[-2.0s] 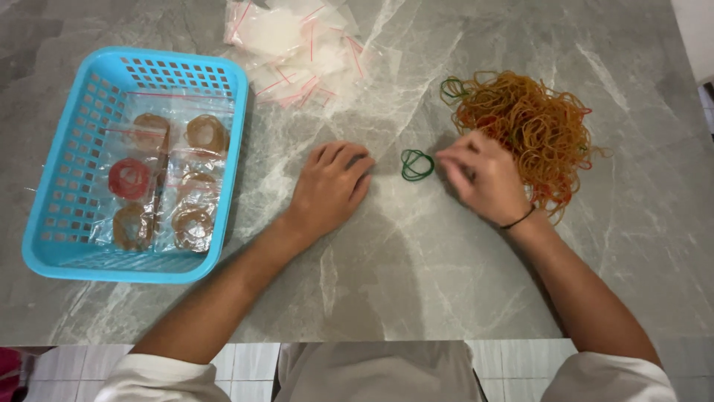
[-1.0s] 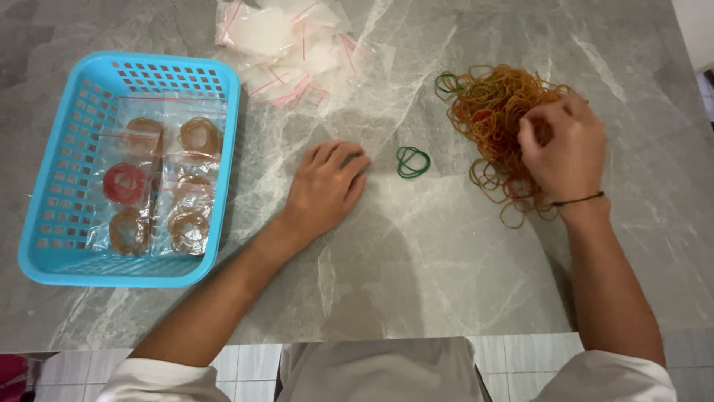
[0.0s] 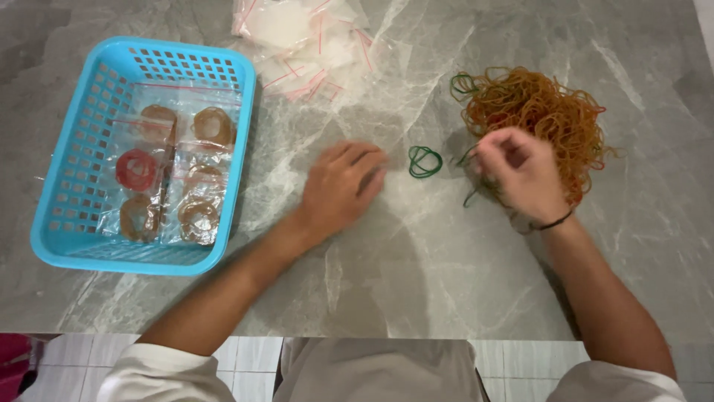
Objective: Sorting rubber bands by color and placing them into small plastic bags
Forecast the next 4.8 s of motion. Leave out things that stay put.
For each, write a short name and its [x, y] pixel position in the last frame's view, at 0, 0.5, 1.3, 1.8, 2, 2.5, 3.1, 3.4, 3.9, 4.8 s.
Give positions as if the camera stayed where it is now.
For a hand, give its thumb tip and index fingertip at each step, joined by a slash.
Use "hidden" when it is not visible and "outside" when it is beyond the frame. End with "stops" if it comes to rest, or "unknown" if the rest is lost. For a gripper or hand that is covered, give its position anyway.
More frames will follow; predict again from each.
bunch of green rubber bands: [425, 162] [425, 162] [425, 162] [425, 162] [425, 162] [425, 162] [425, 162] [425, 162] [418, 162] [390, 142]
green rubber band: [466, 157] [423, 182] [418, 189] [414, 184] [416, 172] hidden hidden hidden hidden hidden
green rubber band: hidden hidden hidden hidden hidden [480, 196] [467, 184] [424, 159] hidden hidden
left hand: [382, 172]/[385, 161] [404, 185]/[407, 176] [415, 200]/[412, 177] [401, 182]/[402, 174] [402, 173]/[404, 162] [397, 171]/[401, 160] [397, 172]/[402, 163] [398, 171]/[402, 161] [393, 167]/[398, 156] [376, 154]/[379, 142]
right hand: [478, 149]/[479, 148] [428, 177]/[426, 173] [423, 185]/[422, 178] [429, 175]/[429, 169] [433, 162]/[434, 158] [480, 157]/[478, 160] [480, 170]/[480, 171] [437, 153]/[438, 147] [427, 153]/[431, 145] [400, 138]/[405, 130]

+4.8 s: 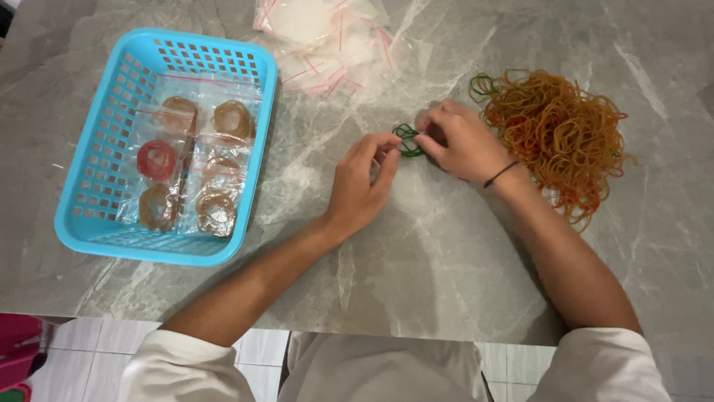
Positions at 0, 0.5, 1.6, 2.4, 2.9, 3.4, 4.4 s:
green rubber band: [482, 85] [481, 84] [495, 79] [409, 136] hidden hidden hidden
right hand: [418, 138]/[423, 130] [487, 88]/[492, 89] [514, 73]/[514, 78] [420, 146]/[418, 141] [540, 92]/[536, 87] [519, 167]/[512, 167] [514, 140]/[517, 142]

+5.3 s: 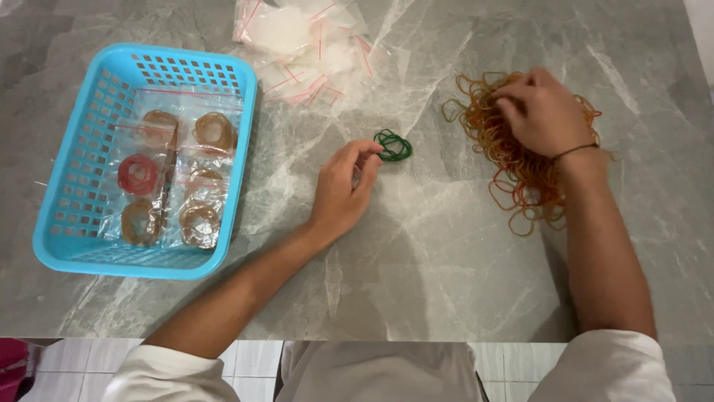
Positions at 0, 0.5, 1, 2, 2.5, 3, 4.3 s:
right hand: [500, 101]/[494, 95] [522, 105]/[521, 106] [539, 104]/[534, 105] [539, 125]/[531, 124] [523, 104]/[519, 100] [408, 166]/[404, 155] [445, 127]/[446, 122]

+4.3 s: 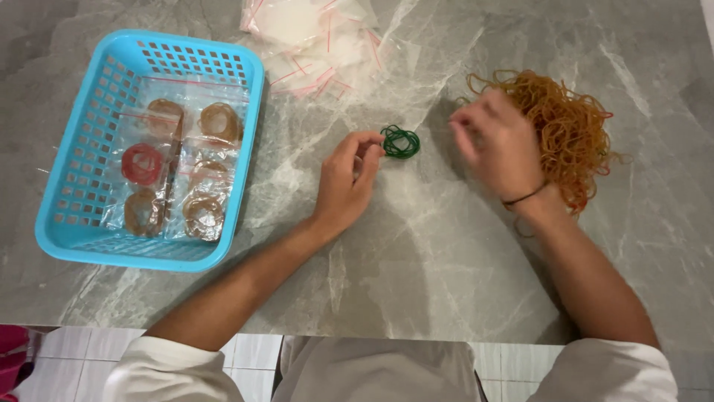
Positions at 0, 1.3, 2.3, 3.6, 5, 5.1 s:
bunch of green rubber bands: [400, 142] [357, 134] [346, 137] stops
left hand: [376, 147]/[383, 141] [347, 142]/[349, 128] [342, 142]/[345, 137] [353, 159]/[351, 152] stops
right hand: [454, 124]/[455, 119] [361, 137]/[370, 127] [475, 140]/[478, 134] [546, 143]/[552, 140] [429, 156]/[431, 153] [427, 157]/[429, 147]

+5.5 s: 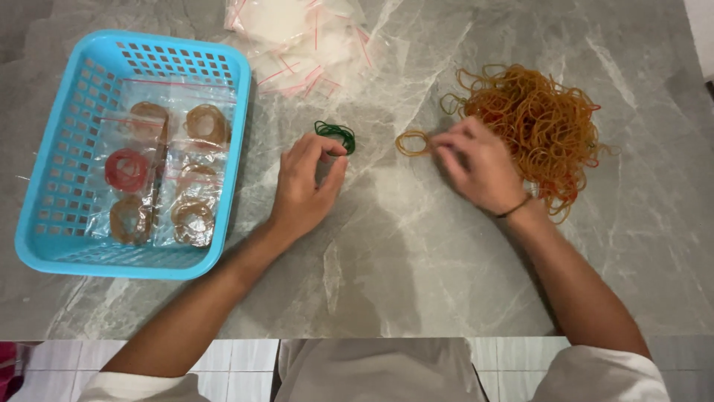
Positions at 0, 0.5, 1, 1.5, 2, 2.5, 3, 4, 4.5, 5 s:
yellow rubber band: hidden hidden [536, 129] [419, 140] [413, 143] [413, 143] [413, 143] hidden hidden hidden
right hand: [436, 148]/[432, 142] [533, 167]/[522, 159] [551, 122]/[552, 122] [437, 136]/[440, 131] [477, 127]/[475, 126] [531, 143]/[531, 145] [529, 116]/[534, 115] [443, 141]/[448, 139] [416, 154]/[417, 151] [522, 138]/[519, 135]

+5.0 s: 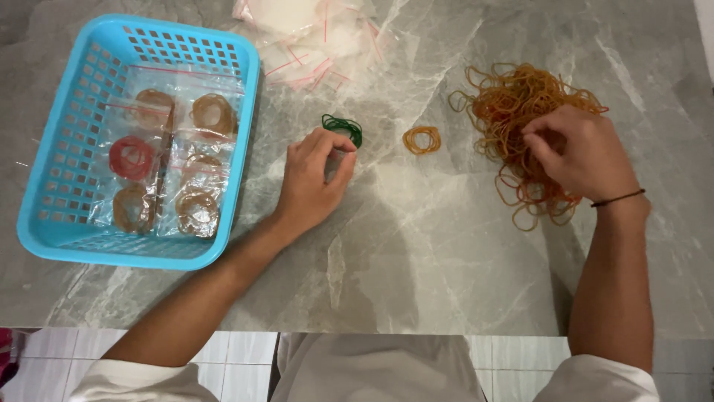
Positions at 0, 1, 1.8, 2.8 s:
yellow rubber band: hidden hidden [537, 132] [422, 138]
right hand: [531, 138]/[528, 135] [440, 139]/[444, 132] [552, 121]/[551, 121] [436, 150]/[435, 149]

